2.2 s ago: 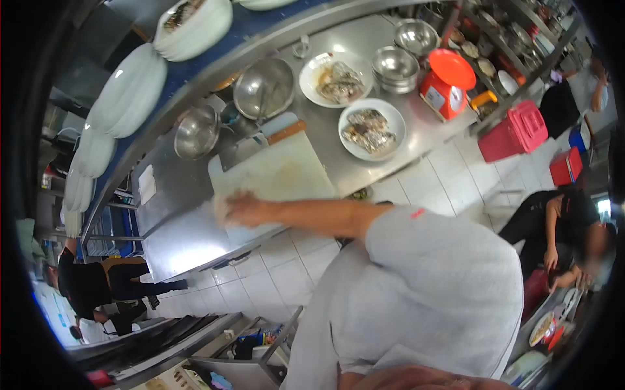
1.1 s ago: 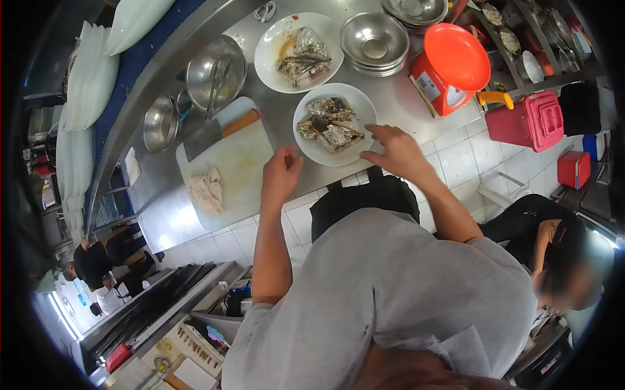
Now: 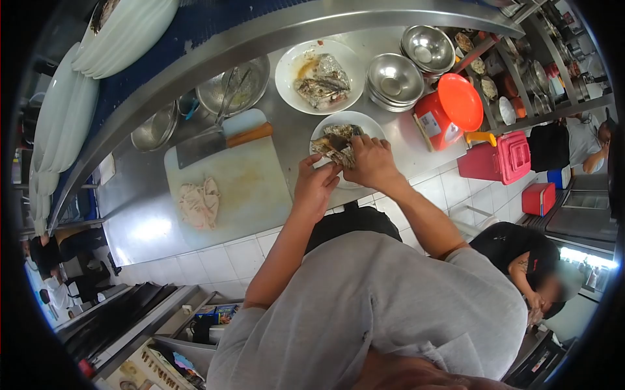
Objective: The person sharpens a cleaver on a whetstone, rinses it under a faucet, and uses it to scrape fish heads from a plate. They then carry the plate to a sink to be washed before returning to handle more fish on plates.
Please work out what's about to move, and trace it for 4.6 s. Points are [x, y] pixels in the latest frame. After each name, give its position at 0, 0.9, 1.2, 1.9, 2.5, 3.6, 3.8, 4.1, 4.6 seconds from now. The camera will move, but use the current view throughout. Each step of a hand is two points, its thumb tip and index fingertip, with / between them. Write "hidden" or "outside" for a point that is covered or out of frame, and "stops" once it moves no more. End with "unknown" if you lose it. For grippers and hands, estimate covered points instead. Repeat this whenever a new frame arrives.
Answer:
foil-wrapped fish head: [335, 150] [321, 90] stops
foil-wrapped fish head: [343, 132] [343, 132] [342, 134] [342, 134] [345, 131] [341, 65] stops
left hand: [329, 166]/[320, 156] [267, 226]/[266, 220] [292, 185]/[294, 182] [334, 138]/[328, 126] [334, 127]/[335, 116] [334, 48]/[333, 42] [321, 73]/[318, 78] [319, 214]/[321, 216] [328, 246]/[329, 248]
right hand: [349, 172]/[355, 142] [334, 76]/[335, 71] [348, 148]/[356, 119] [351, 127]/[362, 139] [356, 128]/[367, 120] [361, 73]/[376, 63] [501, 82]/[494, 81] [479, 7]/[477, 4] [463, 3]/[459, 1]

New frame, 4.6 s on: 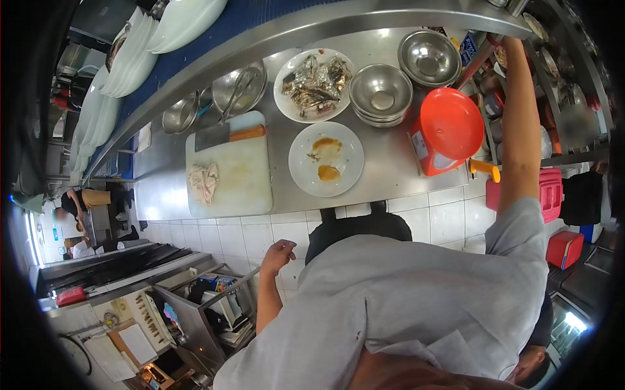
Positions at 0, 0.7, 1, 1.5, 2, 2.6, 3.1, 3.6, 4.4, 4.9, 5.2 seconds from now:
metal tongs: hidden [525, 190] [429, 171] [331, 143] [326, 116] [320, 117] [333, 120] [326, 116] [346, 156] [357, 158] [371, 155]
left hand: [293, 244]/[295, 246] [274, 245]/[276, 246] [278, 239]/[280, 237] [288, 264]/[291, 261] [284, 263]/[289, 261] [282, 261]/[286, 259] [277, 255]/[282, 253] [282, 264]/[286, 260] [283, 260]/[286, 258] [296, 188]/[297, 182] [304, 186]/[302, 174]
right hand: [474, 3]/[472, 2] [493, 221]/[503, 193] [456, 193]/[430, 169] [346, 155]/[347, 146] [340, 128]/[341, 121] [336, 125]/[339, 128] [351, 129]/[352, 129] [345, 127]/[347, 127] [361, 175]/[360, 160] [372, 179]/[370, 162] [383, 168]/[381, 156]

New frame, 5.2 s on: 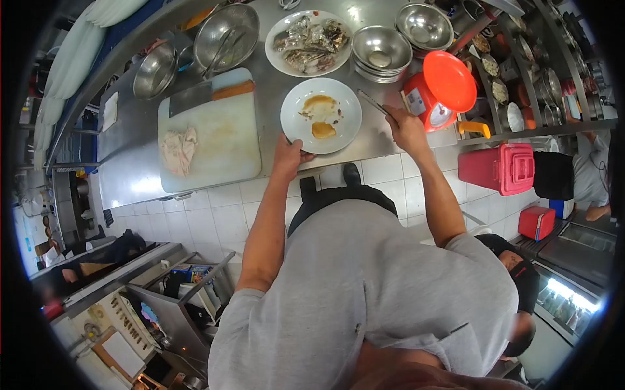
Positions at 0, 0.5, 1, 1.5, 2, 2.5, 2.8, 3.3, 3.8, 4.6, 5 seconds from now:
round white plate with sauce: [320, 116] [308, 121] [309, 123] [309, 122] [310, 122] [309, 122] [311, 122] [313, 121] [317, 126] [262, 251] [245, 266]
metal tongs: [376, 105] [349, 79] [325, 61] [326, 60] [321, 51] [338, 67] [351, 129] [522, 96] hidden hidden hidden
left hand: [301, 142]/[296, 131] [290, 149]/[284, 139] [293, 150]/[288, 143] [293, 149]/[289, 141] [294, 149]/[289, 143] [292, 149]/[288, 144] [295, 149]/[291, 140] [294, 149]/[287, 142] [320, 162]/[302, 151] [287, 274]/[270, 270] [264, 289]/[251, 284]
right hand: [388, 118]/[385, 107] [367, 91]/[364, 85] [345, 69]/[346, 70] [343, 66]/[345, 67] [341, 60]/[342, 60] [358, 70]/[358, 66] [366, 146]/[365, 123] [521, 114]/[515, 115] [493, 11]/[487, 9] [327, 66]/[323, 70] [317, 66]/[320, 56]

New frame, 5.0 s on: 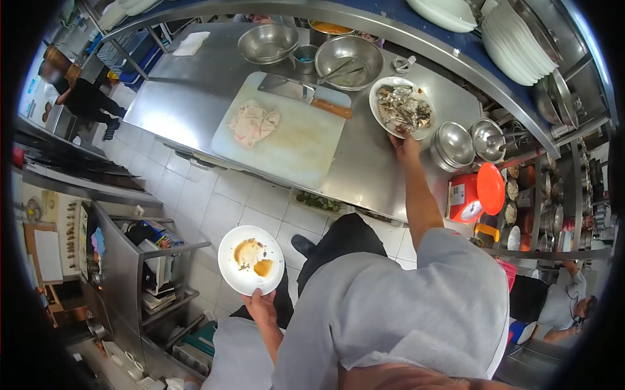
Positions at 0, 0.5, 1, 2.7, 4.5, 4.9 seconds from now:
round white plate with sauce: [251, 260] [217, 247] [164, 228] [69, 132] [55, 136] [63, 142]
left hand: [259, 290]/[243, 280] [229, 274]/[218, 268] [171, 252]/[165, 250] [71, 137]/[72, 137] [57, 137]/[57, 139] [64, 141]/[65, 144]
right hand: [403, 131]/[407, 124] [390, 136]/[388, 142] [173, 193]/[178, 195] [147, 131]/[149, 131] [73, 103]/[73, 104] [79, 109]/[81, 110]

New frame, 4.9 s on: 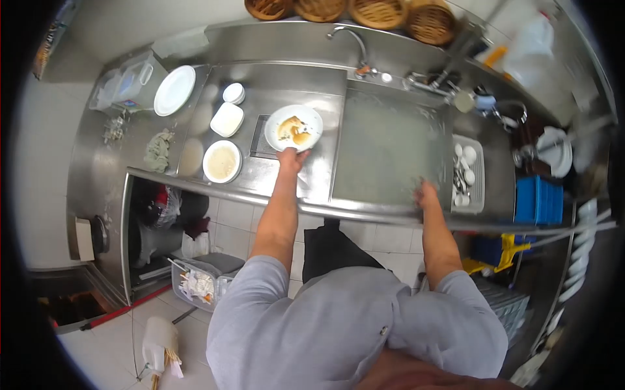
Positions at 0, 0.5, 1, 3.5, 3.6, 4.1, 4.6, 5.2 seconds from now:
round white plate with sauce: [294, 130] [317, 121] hidden hidden hidden hidden hidden hidden
left hand: [295, 149]/[288, 142] [323, 140]/[323, 139] [331, 112]/[332, 111] outside outside outside outside outside
right hand: [414, 176]/[411, 179] [406, 132]/[406, 125] [322, 122]/[317, 112] outside outside outside outside unknown

